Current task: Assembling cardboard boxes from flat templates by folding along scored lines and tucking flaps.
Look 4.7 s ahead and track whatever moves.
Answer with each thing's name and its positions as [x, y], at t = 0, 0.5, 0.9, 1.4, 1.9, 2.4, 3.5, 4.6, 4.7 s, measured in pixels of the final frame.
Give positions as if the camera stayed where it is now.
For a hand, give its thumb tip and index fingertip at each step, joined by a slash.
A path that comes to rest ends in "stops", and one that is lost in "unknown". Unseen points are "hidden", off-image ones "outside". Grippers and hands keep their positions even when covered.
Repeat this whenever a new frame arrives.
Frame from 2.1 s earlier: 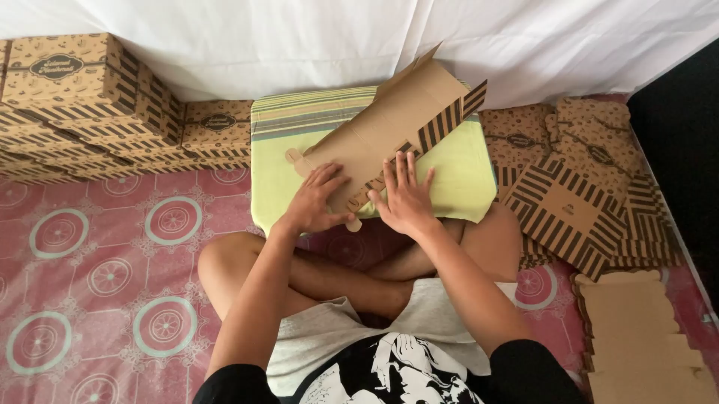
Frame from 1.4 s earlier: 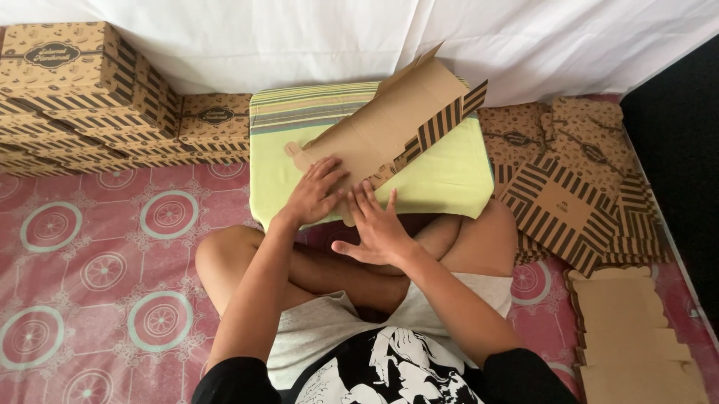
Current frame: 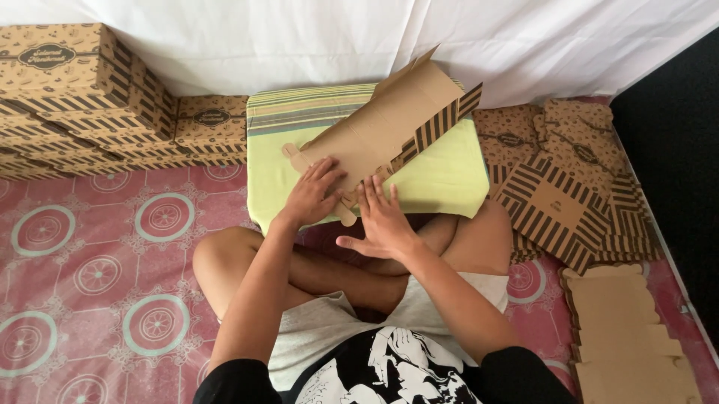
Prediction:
right hand: [332, 241]/[361, 189] [321, 257]/[344, 207] [377, 185]/[404, 151] [337, 221]/[370, 177] [316, 252]/[346, 199] [336, 250]/[342, 221] [320, 255]/[344, 197] [365, 195]/[398, 159] [355, 204]/[388, 165]

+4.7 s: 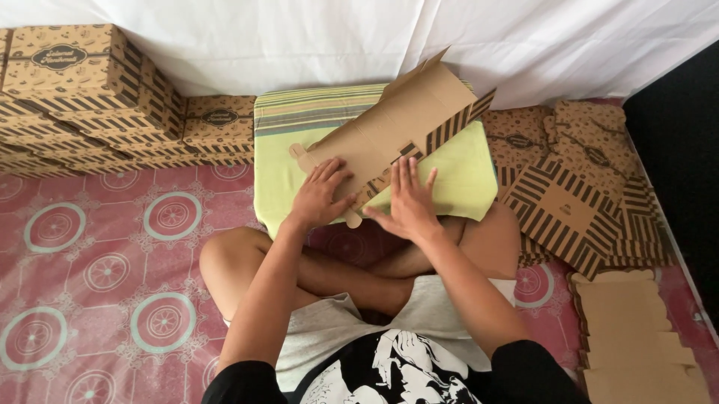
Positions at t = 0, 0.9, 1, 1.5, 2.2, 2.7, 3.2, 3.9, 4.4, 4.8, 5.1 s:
brown cardboard box template: [384, 134] [383, 135] [384, 138] [386, 135] [347, 137] [334, 213] [355, 221] [369, 228] [374, 234] stops
left hand: [356, 196]/[351, 174] [343, 180]/[350, 176] [345, 183]/[347, 179] [360, 226]/[359, 219] [251, 199]/[237, 190] [296, 177]/[254, 160] [315, 189]/[298, 152] [317, 216]/[302, 163] [323, 232]/[323, 171] [327, 204]/[328, 173] [330, 208]/[332, 180]
right hand: [361, 205]/[394, 167] [334, 256]/[335, 206] [360, 239]/[354, 196] [447, 192]/[475, 168] [448, 186]/[482, 151] [348, 336]/[340, 310] [415, 185]/[427, 158] [430, 167]/[431, 185] [446, 181]/[443, 194] [455, 183]/[447, 175] [432, 181]/[433, 167]

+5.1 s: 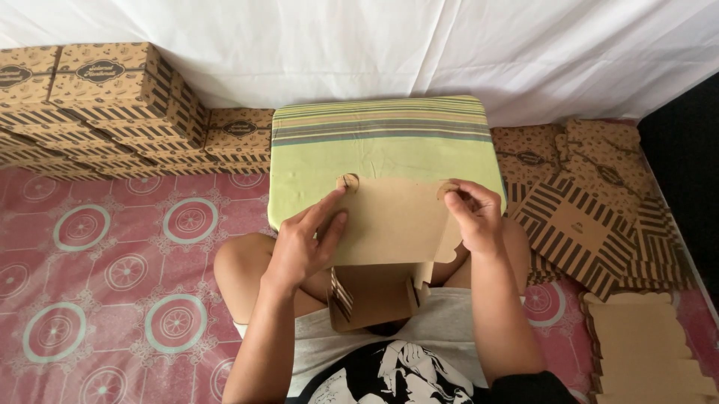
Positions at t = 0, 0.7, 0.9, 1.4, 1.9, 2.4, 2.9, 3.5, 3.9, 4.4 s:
brown cardboard box template: [388, 249] [387, 259] [388, 256] [391, 262] [408, 265] [413, 261] [417, 259] [414, 248] [412, 246] [407, 242]
left hand: [341, 219]/[344, 192] [339, 221]/[341, 211] [341, 218]/[337, 196] [380, 220]/[375, 206] [420, 230]/[425, 226] [410, 220]/[416, 225] [421, 220]/[420, 222] [410, 216]/[407, 221] [404, 214]/[400, 218] [387, 209]/[384, 213]
right hand: [443, 196]/[444, 182] [442, 212]/[440, 201] [436, 209]/[450, 172] [432, 222]/[449, 214] [416, 229]/[439, 223] [413, 227]/[435, 219] [417, 229]/[444, 219] [432, 225]/[468, 210] [435, 226]/[470, 210] [439, 223]/[476, 208]

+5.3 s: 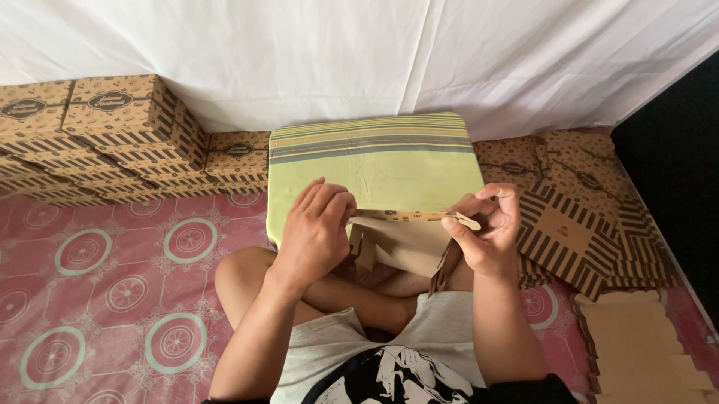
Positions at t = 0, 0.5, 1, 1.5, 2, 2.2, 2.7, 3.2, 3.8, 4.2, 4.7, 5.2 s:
brown cardboard box template: [402, 240] [402, 239] [394, 240] [403, 255] [400, 252] [400, 248] [396, 245] [398, 243] [398, 241] [395, 241] [390, 220] [383, 240]
left hand: [354, 205]/[352, 209] [340, 199]/[340, 205] [370, 208]/[368, 204] [409, 218]/[410, 219] [399, 216]/[401, 218] [393, 212]/[393, 215] [381, 209]/[380, 215] [363, 206]/[366, 210] [345, 197]/[344, 199] [335, 205]/[336, 208] [363, 212]/[359, 207] [373, 220]/[378, 216]
right hand: [444, 220]/[481, 200] [447, 221]/[485, 200] [422, 220]/[459, 200] [405, 230]/[433, 211] [405, 230]/[436, 207] [414, 226]/[447, 203] [428, 225]/[468, 200] [440, 223]/[481, 198] [447, 221]/[488, 194] [451, 221]/[492, 195] [445, 189]/[468, 173] [384, 210]/[384, 213]

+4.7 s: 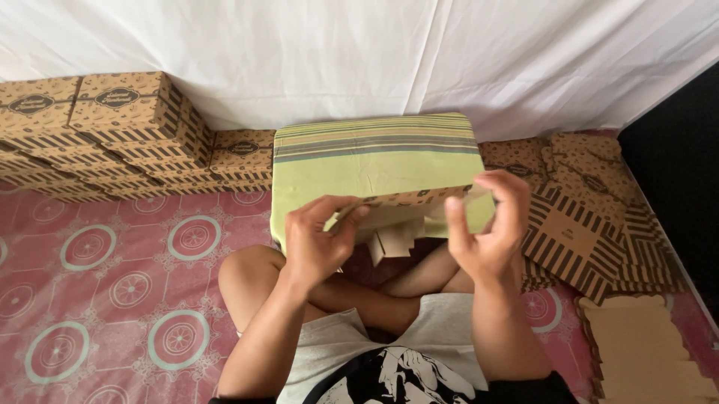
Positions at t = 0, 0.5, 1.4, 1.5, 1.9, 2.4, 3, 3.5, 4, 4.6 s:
brown cardboard box template: [395, 219] [388, 238] [391, 235] [391, 234] [388, 229] [386, 227] [381, 223] [391, 222] [390, 238] [395, 233]
left hand: [368, 210]/[365, 206] [379, 218]/[383, 214] [370, 217]/[373, 213] [370, 217]/[370, 213] [361, 213]/[361, 212] [351, 206]/[348, 207] [335, 201]/[333, 204] [362, 206]/[357, 204] [384, 213]/[385, 211] [379, 212]/[379, 211]
right hand: [451, 188]/[474, 173] [390, 208]/[390, 211] [412, 202]/[412, 207] [416, 203]/[418, 209] [421, 196]/[422, 200] [433, 188]/[434, 194] [446, 181]/[448, 188] [438, 186]/[438, 172] [395, 199]/[394, 206] [407, 200]/[409, 200]

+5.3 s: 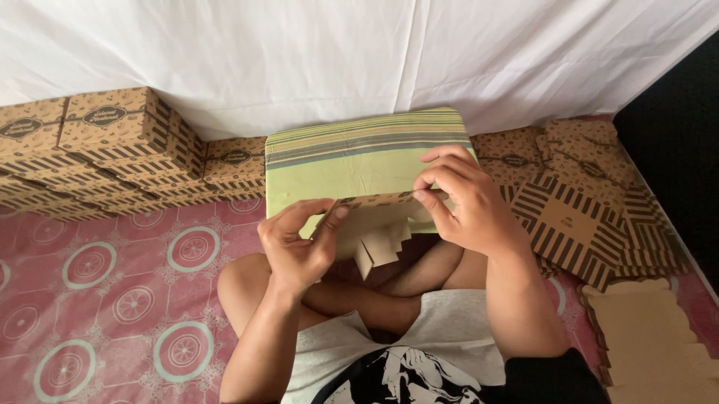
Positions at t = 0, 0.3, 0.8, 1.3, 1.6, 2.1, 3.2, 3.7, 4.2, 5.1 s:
brown cardboard box template: [377, 224] [375, 222] [374, 216] [363, 180] [365, 205] [367, 207] [363, 206] [366, 205] [360, 209] [359, 204]
left hand: [341, 205]/[337, 208] [334, 201]/[329, 204] [332, 194]/[327, 195] [299, 122]/[295, 126] [308, 136]/[293, 139] [335, 237]/[313, 214] [373, 296]/[361, 269] [346, 260]/[359, 248] [325, 264]/[334, 265] [372, 280]/[356, 261]
right hand: [413, 188]/[419, 192] [431, 182]/[435, 186] [440, 173]/[446, 177] [387, 258]/[394, 231] [374, 383]/[369, 351] unknown

